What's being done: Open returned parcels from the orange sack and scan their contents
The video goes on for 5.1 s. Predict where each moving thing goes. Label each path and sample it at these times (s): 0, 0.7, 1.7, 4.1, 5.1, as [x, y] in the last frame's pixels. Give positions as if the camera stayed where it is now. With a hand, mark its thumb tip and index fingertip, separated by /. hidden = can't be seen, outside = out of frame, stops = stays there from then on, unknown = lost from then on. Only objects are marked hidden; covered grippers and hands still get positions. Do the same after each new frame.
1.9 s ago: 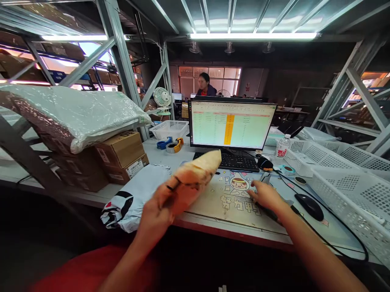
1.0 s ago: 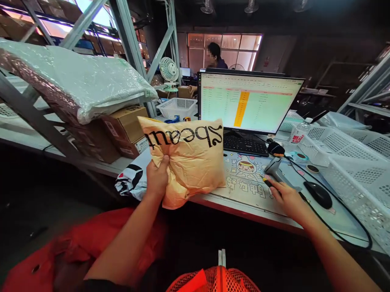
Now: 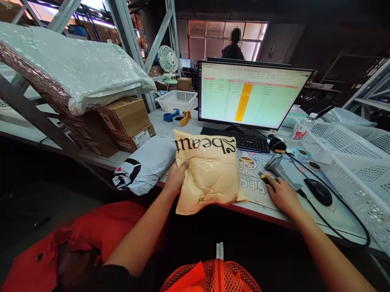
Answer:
yellow plastic mailer bag: [207, 173] [212, 185] [217, 182] [210, 163] [214, 156]
black and yellow utility knife: [266, 179] [282, 193] stops
left hand: [190, 160]/[188, 158] [219, 170]/[218, 171] [230, 222]/[228, 225] [201, 155]/[196, 149] [215, 180]/[211, 177]
right hand: [270, 185]/[268, 176] [216, 162]/[209, 156] [225, 139]/[225, 140] [389, 219]/[384, 213] [275, 165]/[275, 160]

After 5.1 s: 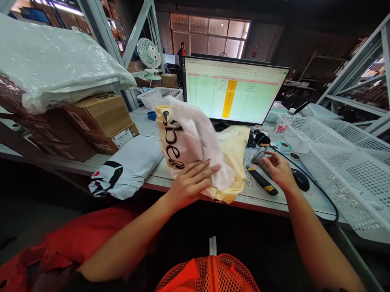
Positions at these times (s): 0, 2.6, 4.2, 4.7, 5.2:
yellow plastic mailer bag: [201, 152] [210, 177] [223, 207] outside outside
left hand: [203, 176]/[199, 174] [191, 168]/[192, 166] unknown

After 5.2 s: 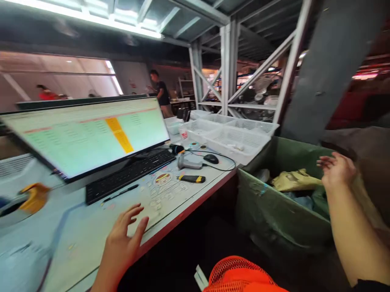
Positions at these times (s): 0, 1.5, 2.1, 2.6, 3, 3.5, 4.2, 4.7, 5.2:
black and yellow utility knife: [192, 178] [192, 178] [192, 178] [192, 178] [192, 178] [192, 178] [192, 178] [168, 183] [138, 189]
grey barcode scanner: [188, 164] [188, 164] [183, 165] [169, 162] [159, 164] [179, 161] [181, 163] stops
grey printed mailer bag: [21, 269] outside [96, 225] [101, 213] [103, 214] [93, 233] [87, 237] outside [93, 234]
left hand: [146, 220]/[142, 211] outside [119, 222]/[122, 210] [89, 228]/[100, 226] [88, 230]/[102, 231] [74, 249]/[82, 258] [69, 250]/[76, 264] outside/[11, 282] [125, 240]/[127, 238]
right hand: [331, 151]/[317, 152] [204, 159]/[205, 153] [188, 169]/[189, 164] [185, 169]/[184, 167] [174, 171]/[173, 168] [182, 165]/[184, 159] [154, 170]/[158, 170] unknown

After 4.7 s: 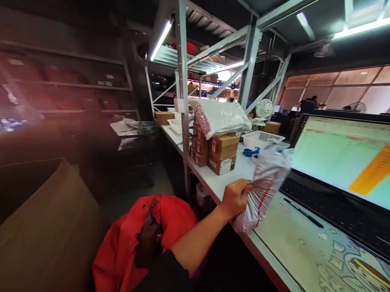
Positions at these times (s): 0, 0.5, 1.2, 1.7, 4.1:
black and yellow utility knife: outside [346, 240] outside outside outside
grey printed mailer bag: [265, 187] [297, 237] [296, 239] [298, 241] [285, 271]
left hand: [253, 188]/[255, 191] [286, 249]/[286, 249] [296, 243]/[292, 242] [303, 238]/[296, 238] [264, 264]/[253, 222]

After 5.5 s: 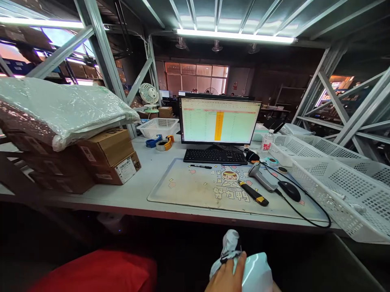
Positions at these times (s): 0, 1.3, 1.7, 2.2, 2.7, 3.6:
grey barcode scanner: [261, 178] [261, 178] [257, 173] [249, 172] [239, 171] [261, 178]
grey printed mailer bag: [230, 247] outside hidden hidden hidden hidden
light blue product box: [257, 273] [203, 179] [211, 195] stops
left hand: [243, 291]/[242, 257] [199, 197]/[182, 178] [195, 208]/[185, 192] [198, 210]/[189, 194] [196, 214]/[187, 198] [195, 210]/[188, 200]

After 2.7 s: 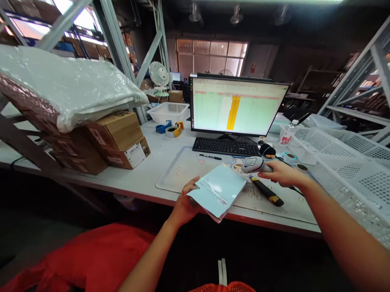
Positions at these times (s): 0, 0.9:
grey barcode scanner: [255, 165] [277, 175]
right hand: [257, 176]/[258, 173] [236, 158]/[236, 158]

